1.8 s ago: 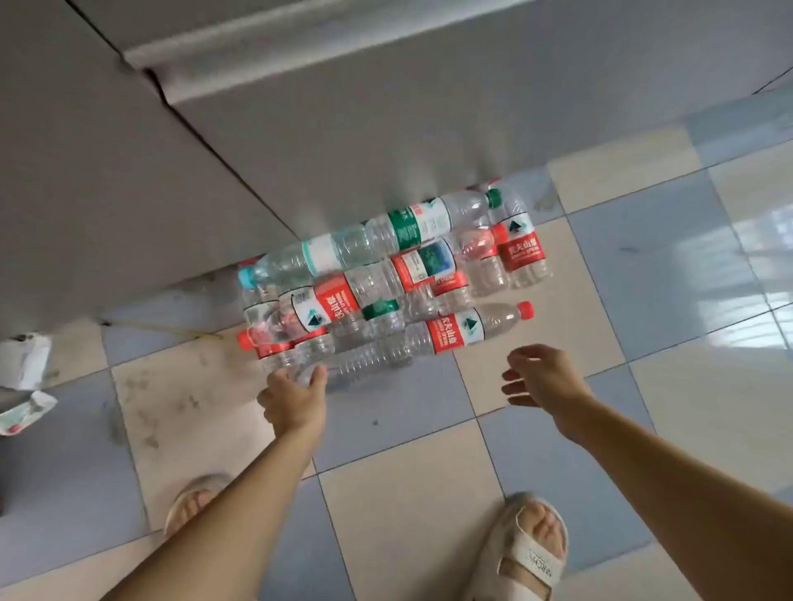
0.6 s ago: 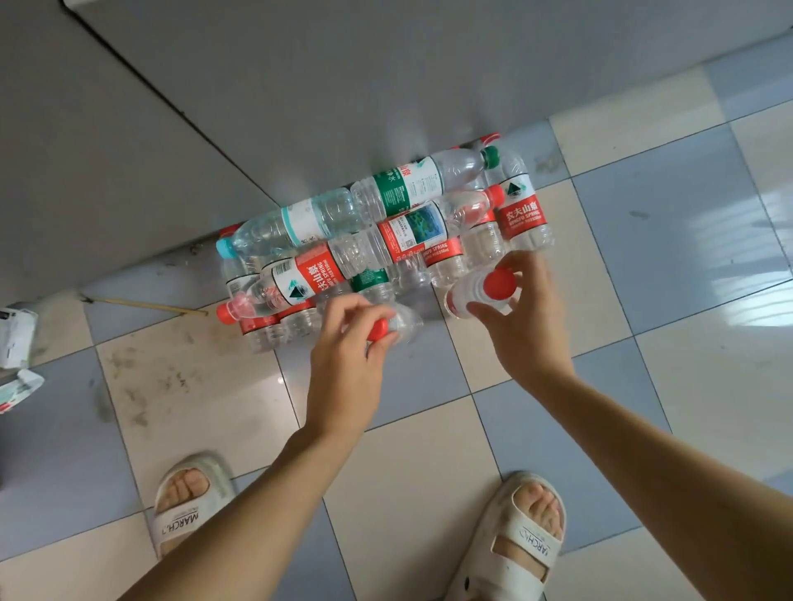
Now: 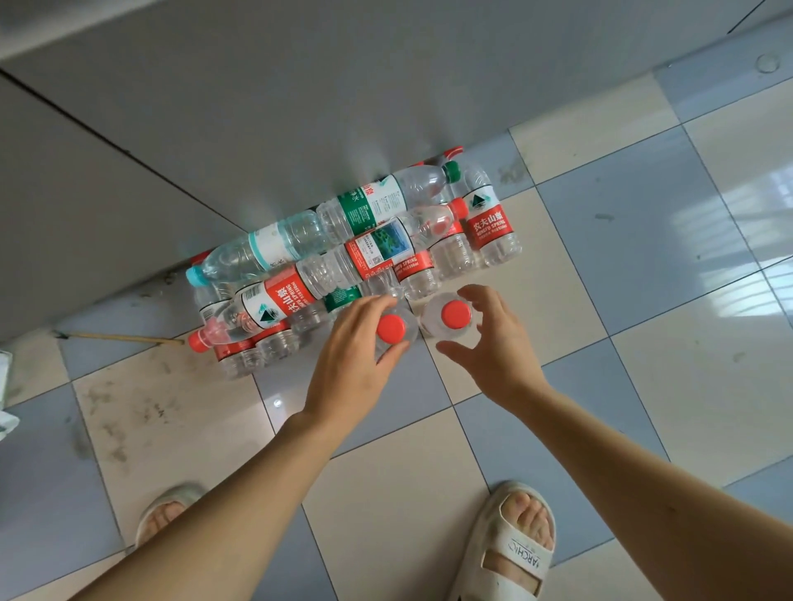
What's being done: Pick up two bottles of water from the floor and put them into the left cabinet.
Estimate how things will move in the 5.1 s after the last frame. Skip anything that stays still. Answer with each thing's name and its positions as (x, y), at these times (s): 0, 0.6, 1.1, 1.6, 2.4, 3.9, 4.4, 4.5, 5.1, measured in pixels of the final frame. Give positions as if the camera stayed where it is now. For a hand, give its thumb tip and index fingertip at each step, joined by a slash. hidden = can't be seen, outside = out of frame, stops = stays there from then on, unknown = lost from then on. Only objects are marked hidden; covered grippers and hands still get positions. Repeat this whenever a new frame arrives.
unlabeled clear bottle with red cap: (395, 326) (394, 330) (324, 299) hidden hidden hidden hidden hidden hidden
red-label bottle with red cap: (446, 317) (445, 318) (474, 294) hidden hidden hidden hidden hidden hidden
left hand: (408, 345)/(394, 297) (421, 350)/(392, 313) (378, 338)/(314, 251) unknown
right hand: (434, 344)/(455, 294) (428, 350)/(442, 300) (428, 339)/(469, 244) unknown

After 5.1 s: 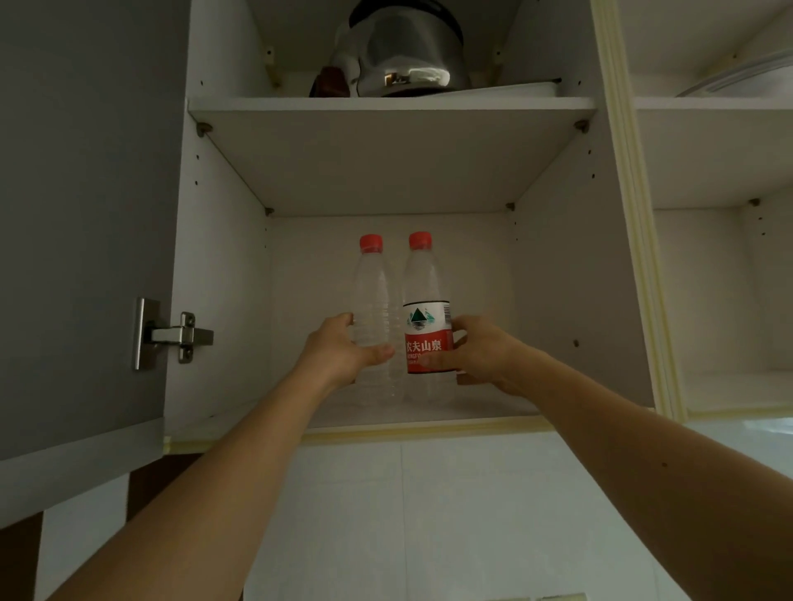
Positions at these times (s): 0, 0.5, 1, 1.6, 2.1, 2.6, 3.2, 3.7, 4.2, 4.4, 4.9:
left hand: (396, 349)/(375, 328) (402, 329)/(364, 314) outside unknown
right hand: (417, 359)/(431, 334) (476, 360)/(487, 309) outside unknown

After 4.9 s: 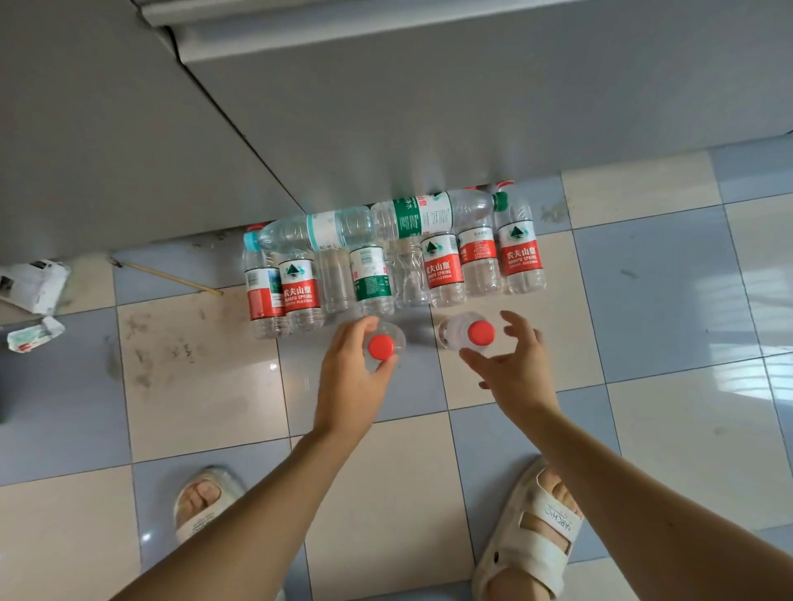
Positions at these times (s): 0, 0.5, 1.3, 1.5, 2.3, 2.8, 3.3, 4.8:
red-label bottle with green mountain logo: (383, 342) (384, 343) (365, 229) outside hidden hidden hidden hidden
red-capped bottle with landscape label: (465, 333) (467, 332) (504, 220) hidden hidden hidden hidden hidden
left hand: (394, 357)/(379, 323) (409, 364)/(377, 321) (417, 289)/(366, 236) (385, 37)/outside unknown
right hand: (463, 351)/(498, 309) (443, 360)/(462, 313) (445, 319)/(468, 258) (472, 193)/(521, 33) unknown

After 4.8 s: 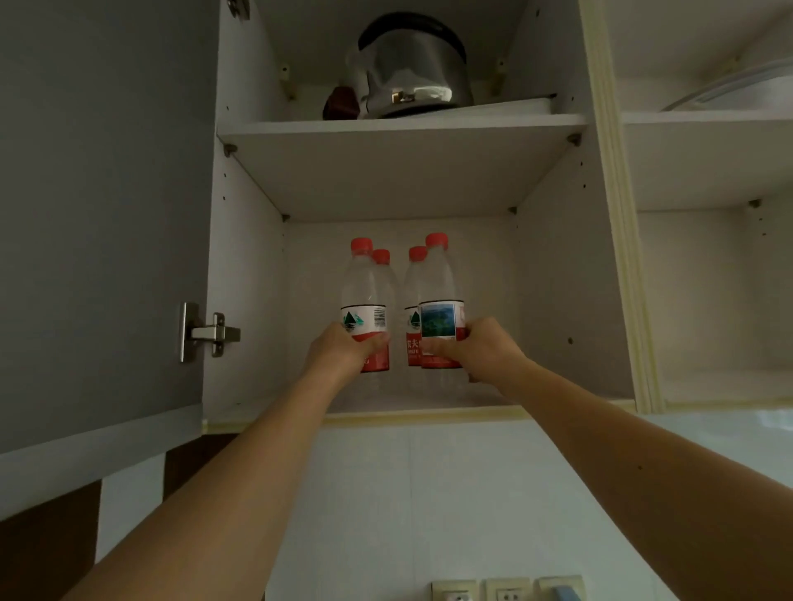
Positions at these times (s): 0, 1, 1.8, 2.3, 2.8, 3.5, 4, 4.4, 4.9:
left hand: (387, 332)/(365, 331) outside unknown
right hand: (424, 340)/(441, 340) outside unknown

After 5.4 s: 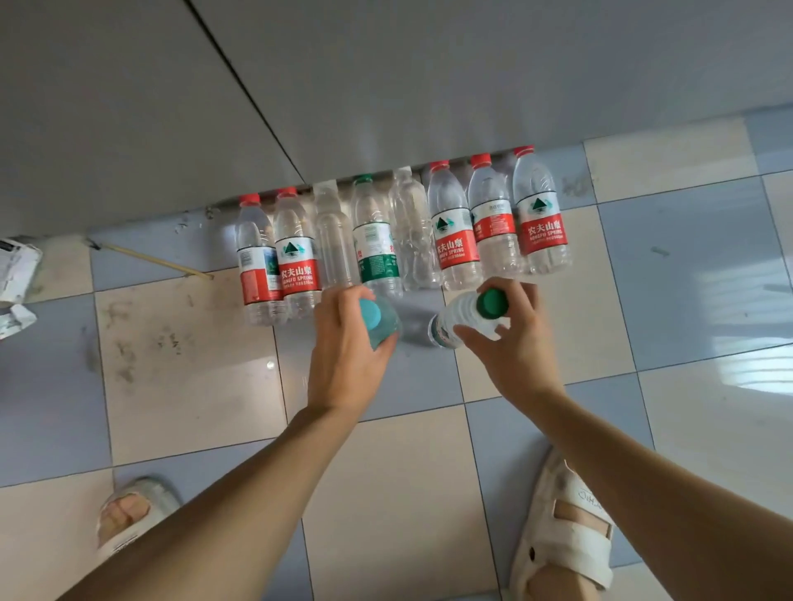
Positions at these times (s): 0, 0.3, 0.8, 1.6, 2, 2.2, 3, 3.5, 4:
pale blue bottle with blue cap: (378, 321) (386, 330) (382, 332) (295, 166) hidden hidden hidden hidden hidden
green-label bottle with green cap: (468, 317) (456, 334) (452, 333) (509, 172) hidden hidden hidden hidden hidden
left hand: (397, 337)/(368, 296) (406, 348)/(374, 310) (409, 353)/(378, 312) (376, 239)/(314, 190) unknown
right hand: (453, 332)/(475, 293) (436, 356)/(465, 312) (430, 366)/(450, 305) (445, 288)/(484, 218) unknown

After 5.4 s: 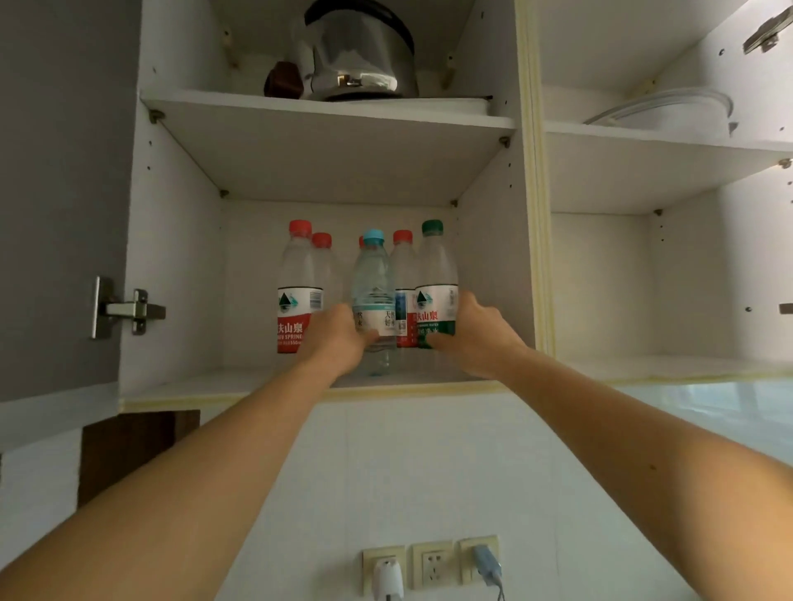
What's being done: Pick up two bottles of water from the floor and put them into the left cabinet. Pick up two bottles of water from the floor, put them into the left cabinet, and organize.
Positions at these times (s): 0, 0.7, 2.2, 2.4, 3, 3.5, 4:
pale blue bottle with blue cap: (374, 301) (430, 338) hidden hidden hidden hidden hidden
green-label bottle with green cap: (436, 292) (508, 327) hidden hidden hidden hidden hidden
left hand: (379, 328)/(358, 316) (495, 549)/(486, 547) unknown
right hand: (427, 338)/(449, 309) outside/(613, 559) unknown

